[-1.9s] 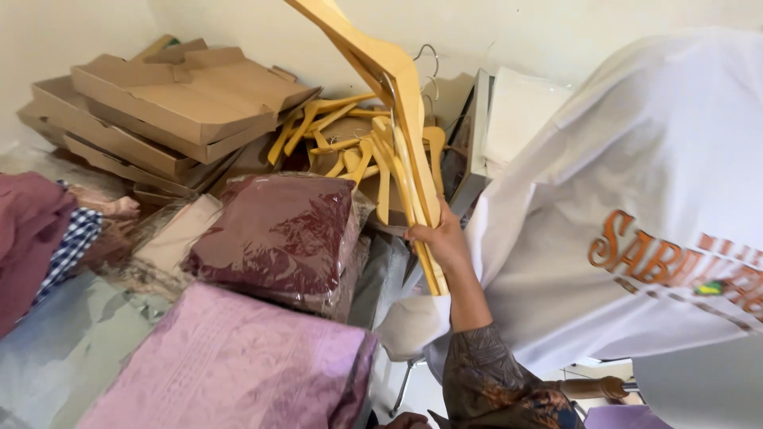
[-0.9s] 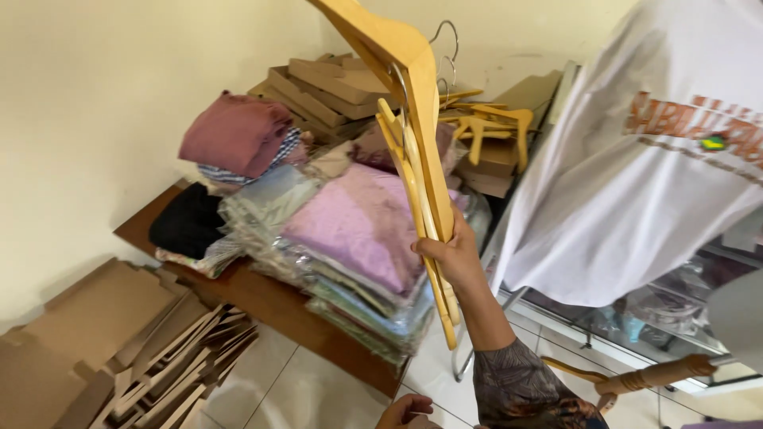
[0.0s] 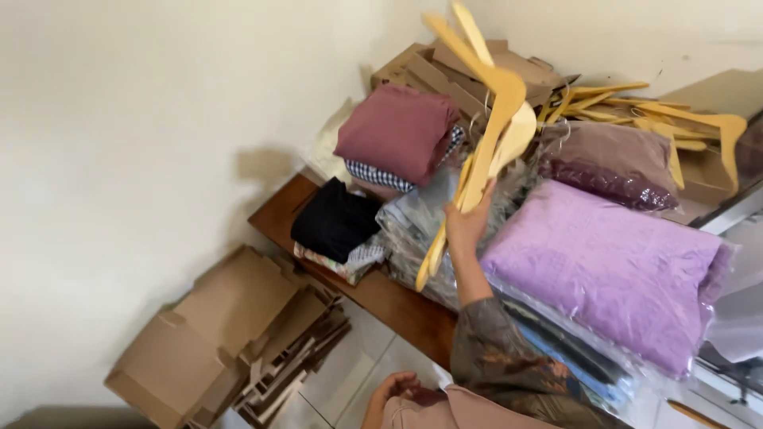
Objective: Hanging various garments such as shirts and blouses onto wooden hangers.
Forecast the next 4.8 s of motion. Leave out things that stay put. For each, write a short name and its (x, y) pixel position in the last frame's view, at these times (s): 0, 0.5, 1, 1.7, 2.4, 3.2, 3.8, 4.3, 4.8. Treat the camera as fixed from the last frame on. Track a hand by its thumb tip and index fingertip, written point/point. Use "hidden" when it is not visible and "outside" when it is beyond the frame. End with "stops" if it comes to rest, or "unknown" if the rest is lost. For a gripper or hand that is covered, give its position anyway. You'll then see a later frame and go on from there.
wooden hanger: (505, 89) (499, 145) (462, 177) (478, 150) (402, 157) (402, 169) (384, 174) (362, 186) (387, 177)
wooden hanger: (520, 125) (514, 167) (513, 178) stops
bunch of wooden hangers: (460, 197) (466, 190) (480, 173) (452, 197) stops
black long-sleeved blouse: (335, 220) (335, 220) (335, 220) (356, 234) (300, 174) (307, 186) (304, 183) (308, 187) (312, 184)
left hand: (402, 383)/(409, 375) (453, 288)/(438, 256) (456, 277)/(465, 246) (366, 215)/(358, 201) (344, 201)/(343, 194) (354, 226)/(353, 221) (344, 239)/(345, 240) (343, 239)/(347, 241) (341, 228)/(346, 224)
right hand: (446, 207)/(493, 179) (463, 220)/(480, 214) (466, 223)/(478, 214) (427, 219)/(434, 212) (367, 210)/(376, 201) (379, 234)/(388, 227) (365, 246)/(377, 236) (368, 252)/(366, 237) (398, 225)/(398, 223)

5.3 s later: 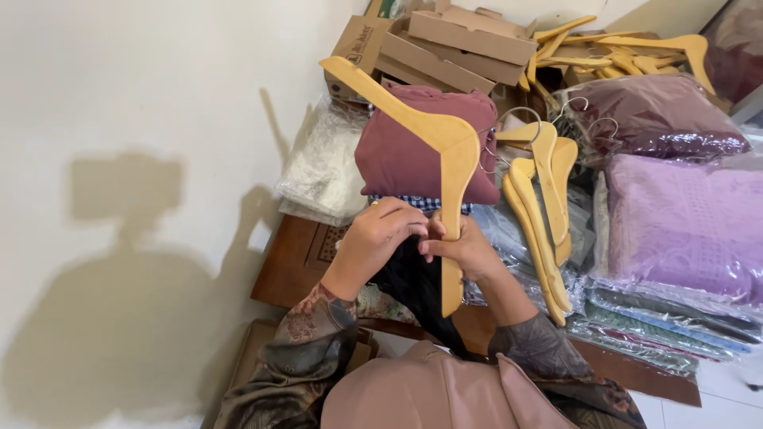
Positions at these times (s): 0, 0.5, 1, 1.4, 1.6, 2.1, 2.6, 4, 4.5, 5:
wooden hanger: (457, 141) (570, 89) (570, 166) (454, 205) (443, 199) (388, 177) (351, 179) (406, 196) hidden hidden
black long-sleeved blouse: (415, 280) (419, 272) (424, 266) (419, 278) (422, 279) (415, 244) (413, 248) (417, 273) (322, 279) (242, 207)
left hand: (417, 228)/(422, 218) (396, 234)/(410, 222) (404, 218)/(423, 182) (458, 230)/(462, 179) (453, 212)/(449, 180) (397, 184)/(390, 163) (356, 185)/(350, 164) (411, 167)/(411, 179) (341, 221)/(345, 184) (312, 228)/(266, 199)
right hand: (424, 246)/(442, 236) (509, 180)/(507, 178) (462, 191)/(478, 187) (410, 239)/(403, 217) (399, 256)/(392, 227) (478, 263)/(484, 241) (542, 215)/(537, 216) (390, 216)/(410, 142) (326, 209)/(332, 187) (226, 28)/(285, 58)

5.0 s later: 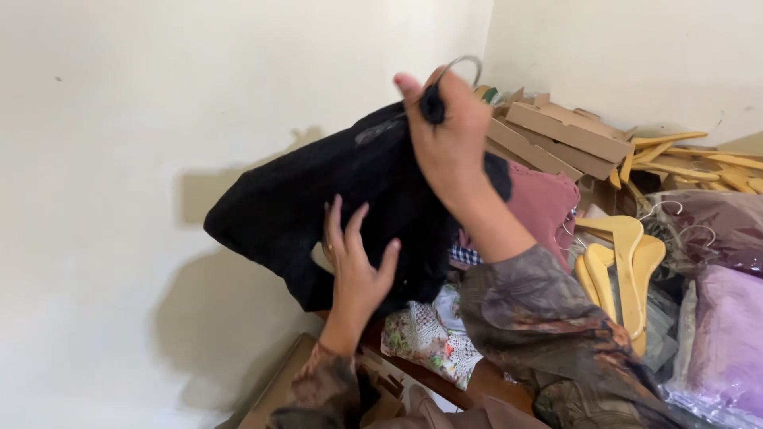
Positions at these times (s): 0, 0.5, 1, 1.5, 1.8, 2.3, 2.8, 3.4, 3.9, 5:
wooden hanger: hidden hidden (590, 194) (580, 209) (580, 209) (580, 209) (580, 209) (577, 198) (492, 200) (528, 197)
black long-sleeved blouse: (364, 209) (500, 213) (514, 236) (535, 240) (546, 242) (560, 251) (552, 254) (537, 261) (510, 297) (467, 290)
left hand: (399, 245)/(370, 211) (442, 215)/(447, 224) (529, 288)/(519, 257) (500, 260)/(499, 273) (512, 270)/(518, 263) (546, 293)/(531, 290) (524, 284)/(516, 278) (533, 271)/(525, 255) (489, 248)/(480, 208) (390, 252)/(396, 220)
right hand: (401, 78)/(432, 105) (628, 86)/(634, 109) (567, 226)/(584, 219) (526, 282)/(537, 263) (523, 281)/(530, 276) (585, 252)/(586, 251) (619, 232)/(629, 223) (580, 254)/(597, 244) (514, 295)/(518, 274) (605, 261)/(620, 224)

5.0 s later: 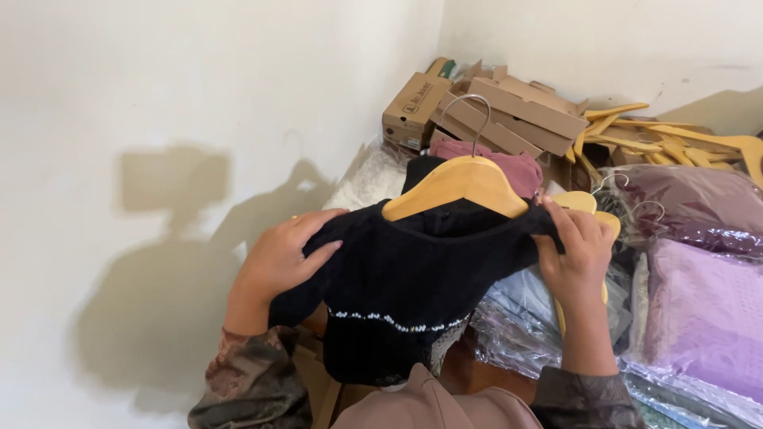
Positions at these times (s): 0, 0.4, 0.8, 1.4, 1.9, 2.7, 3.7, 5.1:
wooden hanger: (465, 181) (450, 182) (261, 79) (366, 161) (370, 217) stops
black long-sleeved blouse: (403, 276) (406, 290) (318, 219) (356, 248) (347, 258) (363, 263) stops
floral blouse with lace collar: (446, 346) (446, 346) (446, 346) (446, 346) (446, 346) (427, 307) (440, 313) (450, 318)
left hand: (335, 244)/(339, 211) (342, 285)/(341, 251) (230, 223)/(208, 216) (325, 226)/(317, 220) (334, 282)/(321, 267) (422, 336)/(419, 315) (444, 319)/(444, 310) (436, 312)/(442, 298)
right hand: (537, 236)/(547, 202) (533, 225)/(539, 188) (487, 236)/(495, 208) (456, 320)/(453, 305) (463, 351)/(459, 338) (445, 309)/(445, 298) (451, 318)/(446, 314) (517, 300)/(517, 297)

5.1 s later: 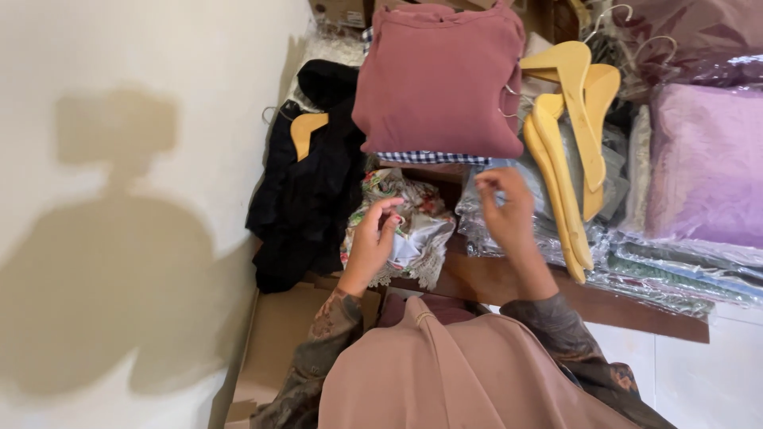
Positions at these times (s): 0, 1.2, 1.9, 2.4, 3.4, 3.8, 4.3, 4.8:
wooden hanger: (602, 83) (426, 77) (466, 165) (535, 180) (467, 198) (502, 181) (427, 166) (335, 156)
floral blouse with lace collar: (402, 230) (406, 232) (396, 228) (390, 227) (380, 192) (408, 199) (388, 225) (369, 213)
left hand: (397, 217)/(400, 200) (440, 183)/(433, 143) (364, 200)/(347, 191) (352, 184)/(352, 178) (437, 177)/(445, 156) (423, 192)/(456, 143) (389, 199)/(375, 168) (315, 195)/(300, 169)
right hand: (481, 183)/(480, 179) (422, 243)/(432, 222) (495, 197)/(519, 185) (547, 213)/(560, 198) (479, 220)/(496, 208) (499, 218)/(509, 205) (454, 229)/(473, 227) (440, 242)/(437, 226)

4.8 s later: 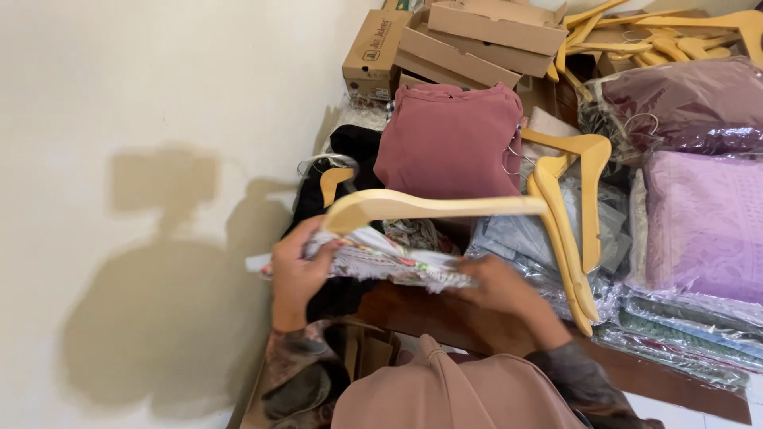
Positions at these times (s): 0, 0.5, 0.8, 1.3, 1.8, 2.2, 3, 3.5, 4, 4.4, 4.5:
wooden hanger: (360, 207) (331, 208) (332, 200) (329, 202) (405, 232) (380, 205) (358, 215) (421, 166) outside (495, 54) (443, 64)
floral blouse with lace collar: (387, 260) (399, 265) (401, 261) (398, 259) (408, 281) (405, 268) (400, 261) (400, 249) (449, 151) (427, 205) (429, 202)
left hand: (342, 241)/(331, 218) (318, 240)/(311, 216) (314, 235)/(306, 212) (314, 234)/(307, 211) (370, 249)/(372, 221) (350, 229)/(344, 204) (325, 236)/(326, 210) (377, 218)/(350, 172) (452, 257)/(451, 255) (389, 211)/(394, 195) (390, 201)/(401, 176)
right hand: (454, 292)/(452, 277) (514, 278)/(520, 252) (534, 254)/(537, 246) (527, 249)/(528, 221) (487, 259)/(495, 254) (527, 265)/(522, 250) (529, 228)/(531, 225) (479, 257)/(471, 251) (532, 227)/(528, 195) (445, 189)/(493, 132) (418, 195)/(461, 143)

